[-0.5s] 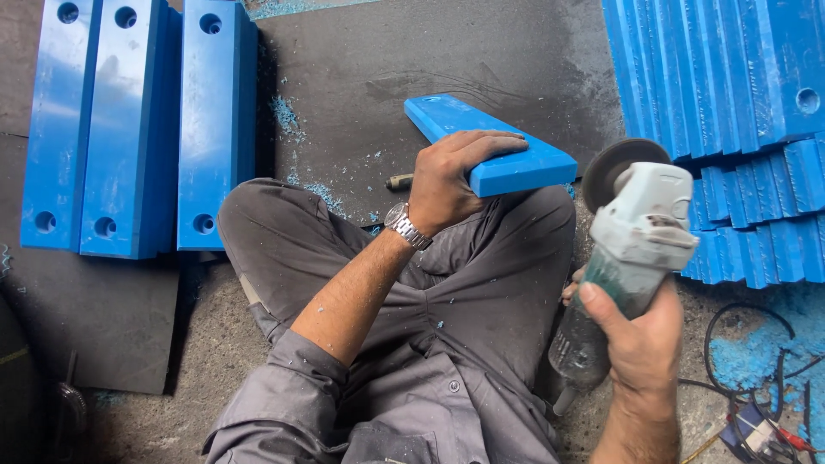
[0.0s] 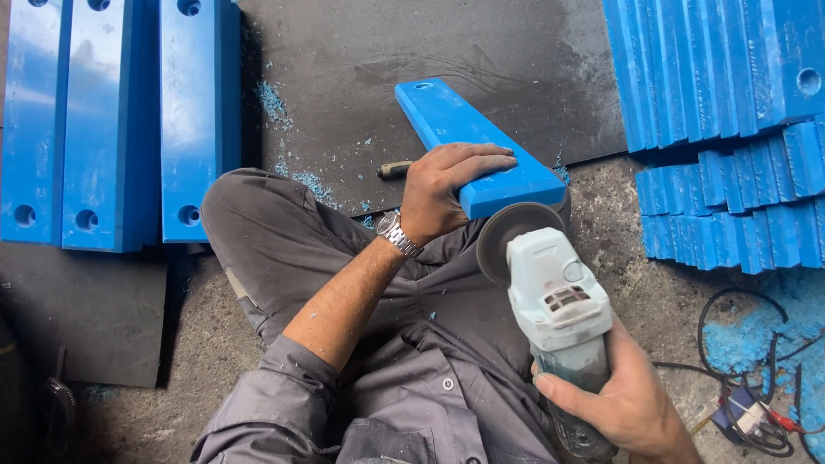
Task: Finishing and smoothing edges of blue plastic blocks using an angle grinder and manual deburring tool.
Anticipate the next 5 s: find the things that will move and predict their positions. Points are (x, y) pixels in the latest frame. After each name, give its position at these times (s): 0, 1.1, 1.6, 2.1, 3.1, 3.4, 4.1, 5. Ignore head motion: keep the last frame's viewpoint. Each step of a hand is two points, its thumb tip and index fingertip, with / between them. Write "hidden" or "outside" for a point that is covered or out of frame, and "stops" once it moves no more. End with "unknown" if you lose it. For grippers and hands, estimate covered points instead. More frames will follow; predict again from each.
long blue plastic block: (474, 144) (520, 49) (516, 20) (414, 102) (390, 126) (398, 115) stops
angle grinder: (562, 329) (673, 296) (661, 289) (651, 288) (637, 278) (615, 295) (596, 335) (590, 341)
left hand: (507, 201)/(509, 159) (489, 79)/(487, 41) (481, 58)/(470, 32) (418, 111)/(424, 88) (284, 147)/(275, 120) (432, 207)/(438, 180) (559, 388)/(598, 370) (575, 393)/(567, 335)
right hand: (544, 382)/(557, 313) (666, 296)/(659, 277) (651, 290)/(641, 277) (637, 288)/(632, 275) (635, 286)/(626, 270) (619, 312)/(599, 284) (585, 339)/(571, 331) (571, 340)/(579, 339)

